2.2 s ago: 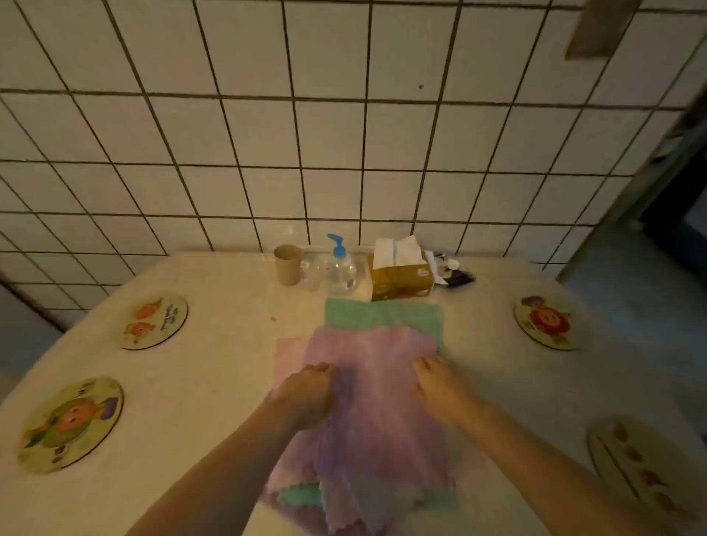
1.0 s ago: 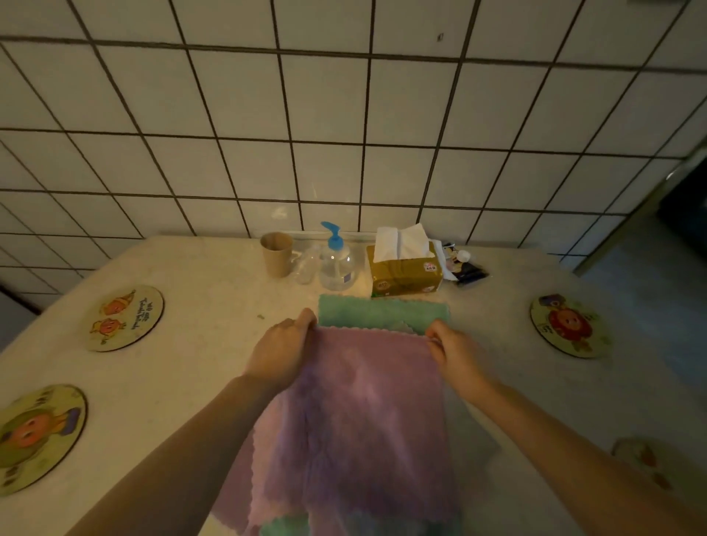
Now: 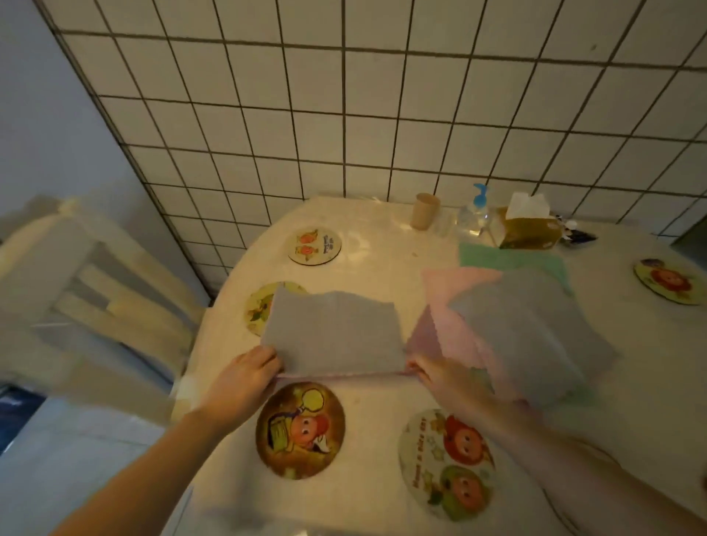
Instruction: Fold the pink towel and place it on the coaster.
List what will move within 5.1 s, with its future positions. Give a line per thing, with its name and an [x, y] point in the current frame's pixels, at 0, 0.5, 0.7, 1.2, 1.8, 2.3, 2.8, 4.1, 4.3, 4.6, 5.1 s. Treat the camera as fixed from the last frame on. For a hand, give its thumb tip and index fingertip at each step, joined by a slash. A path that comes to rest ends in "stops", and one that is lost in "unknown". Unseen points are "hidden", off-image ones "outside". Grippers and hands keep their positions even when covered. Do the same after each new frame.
pink towel with grey backing: [335, 335] [333, 378] [333, 366] [332, 361] [332, 361] [327, 345] [328, 345] [333, 378] [339, 415] [339, 410] [322, 368]
left hand: [279, 382]/[279, 377] [262, 404]/[264, 403] [268, 361]/[269, 365] [271, 345]/[271, 346] [275, 343]/[273, 346] [271, 331]/[263, 320] [263, 374]/[258, 357] [341, 437]/[352, 419] [328, 466]/[341, 450] [333, 458]/[341, 430] [299, 366]/[303, 387]
right hand: [413, 370]/[405, 370] [410, 386]/[407, 388] [399, 343]/[398, 347] [392, 328]/[392, 331] [381, 332]/[387, 329] [384, 326]/[383, 310] [388, 400]/[378, 376] [361, 439]/[357, 439] [383, 434]/[360, 425] [403, 422]/[354, 412] [345, 363]/[351, 367]

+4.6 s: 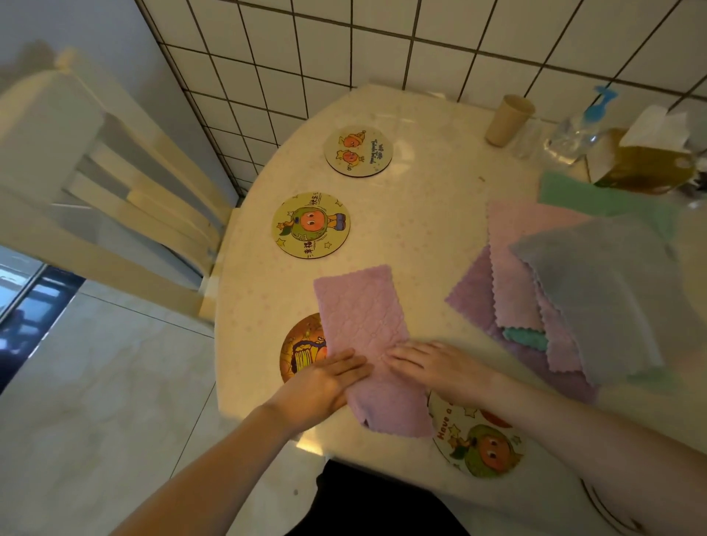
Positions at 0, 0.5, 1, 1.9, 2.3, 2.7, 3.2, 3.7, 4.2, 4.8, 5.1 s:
pink towel with grey backing: [371, 349] [356, 305] [360, 312] [360, 314] [354, 296] [346, 225] [360, 149] [361, 159] [366, 134] [365, 162] [361, 167]
left hand: [360, 398]/[370, 369] [332, 295]/[334, 317] [337, 311]/[337, 324] [332, 293]/[326, 294] [331, 265]/[338, 255] [324, 193]/[326, 181] [334, 117]/[338, 109] [348, 123]/[345, 129] [348, 94]/[362, 95] [335, 136]/[327, 135] [332, 134]/[331, 136]
right hand: [439, 372]/[387, 353] [383, 300]/[389, 305] [387, 302]/[402, 312] [383, 289]/[392, 287] [376, 277]/[367, 251] [371, 196]/[373, 194] [388, 130]/[389, 132] [388, 153]/[392, 151] [392, 122]/[390, 124] [398, 137]/[399, 142] [394, 156]/[398, 157]

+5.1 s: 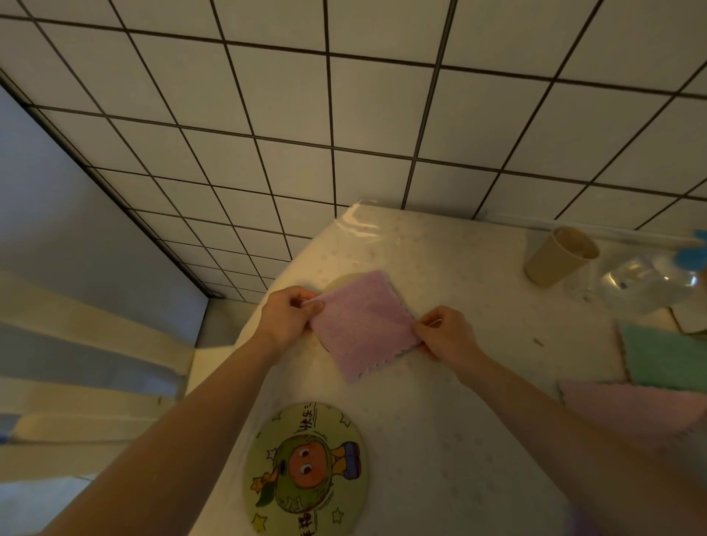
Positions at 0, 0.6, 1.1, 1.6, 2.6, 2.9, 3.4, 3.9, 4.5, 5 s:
pink towel with grey backing: outside outside outside outside [702, 467] [702, 440] [679, 435] [429, 515] outside outside
left hand: [322, 303]/[320, 303] [326, 318]/[318, 294] [342, 385]/[350, 349] outside outside outside outside outside outside outside
right hand: [413, 326]/[419, 327] [399, 328]/[417, 321] [514, 465]/[507, 453] outside outside outside outside outside outside outside

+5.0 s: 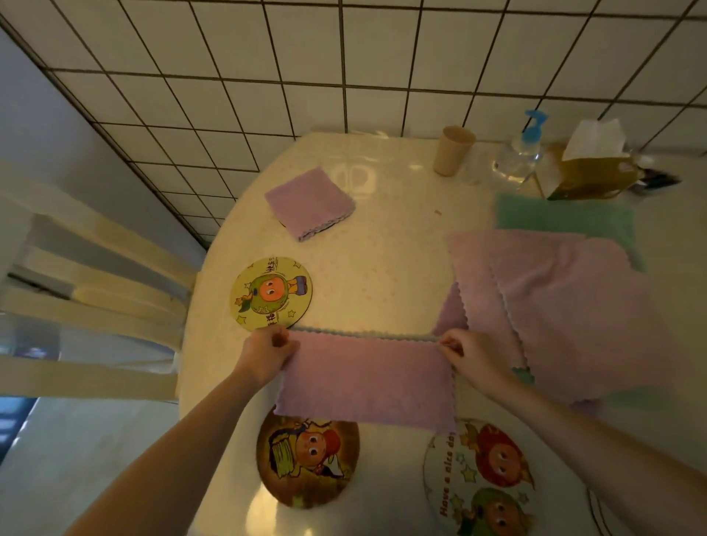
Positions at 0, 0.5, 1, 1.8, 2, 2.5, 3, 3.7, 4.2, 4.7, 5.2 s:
pink towel with grey backing: [367, 379] [367, 378] [368, 376] [342, 336] [343, 337] [338, 336] [350, 417] [327, 374] stops
left hand: [294, 345]/[288, 348] [297, 334]/[291, 338] [304, 342]/[294, 347] [326, 400]/[331, 368] [301, 387]/[301, 355] [339, 411]/[344, 363] [342, 492]/[350, 449] [294, 377]/[301, 400] [287, 384]/[290, 403] [302, 411]/[287, 413] [305, 420]/[303, 419]
right hand: [439, 349]/[437, 350] [433, 340]/[441, 345] [433, 344]/[438, 339] [389, 418]/[376, 397] [386, 413]/[372, 402] [380, 422]/[358, 399] [422, 418]/[364, 412] [351, 370]/[363, 380] [348, 354]/[357, 363] [326, 334]/[316, 318] [325, 338]/[337, 334]

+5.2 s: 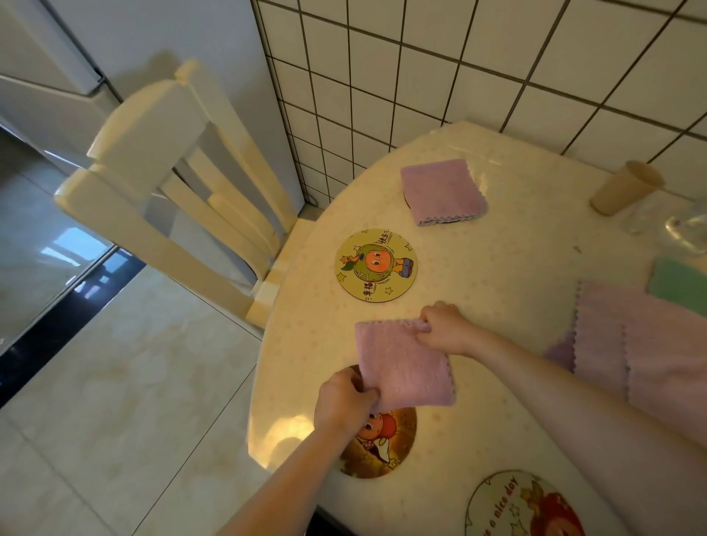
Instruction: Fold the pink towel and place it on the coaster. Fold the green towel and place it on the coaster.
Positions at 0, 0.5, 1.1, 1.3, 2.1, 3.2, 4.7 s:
pink towel with grey backing: [404, 364] [389, 290] [376, 261] stops
green towel with pink backing: [668, 381] [668, 381] [668, 381] [668, 381] [668, 381] outside [419, 490]
left hand: [374, 395]/[370, 392] [345, 283]/[340, 284] [354, 232]/[349, 232] [351, 234]/[345, 234] [432, 312]/[432, 299] [652, 428]/[671, 400] [315, 533]/[327, 522]
right hand: [416, 328]/[426, 329] [425, 284]/[427, 284] [404, 283]/[411, 278] [403, 284]/[411, 279] [520, 372]/[524, 365] outside outside

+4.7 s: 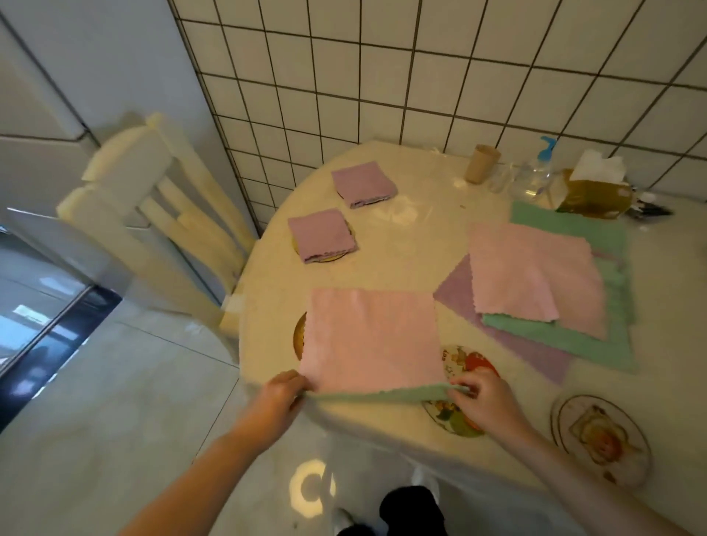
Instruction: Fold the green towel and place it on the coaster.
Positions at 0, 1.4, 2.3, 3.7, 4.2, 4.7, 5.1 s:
green towel with pink backing: [372, 345] [368, 363] [371, 357] [379, 314] [380, 373] [376, 354] [370, 352]
left hand: [306, 400]/[313, 392] [318, 299]/[312, 292] [317, 291]/[313, 289] [345, 317]/[342, 292] [355, 388]/[375, 381] [352, 355]/[359, 360] [342, 311]/[339, 311]
right hand: [447, 392]/[444, 390] [425, 307]/[424, 295] [422, 303]/[428, 299] [437, 344]/[400, 320] [408, 373]/[383, 356] [405, 377]/[383, 353] [382, 314]/[384, 320]

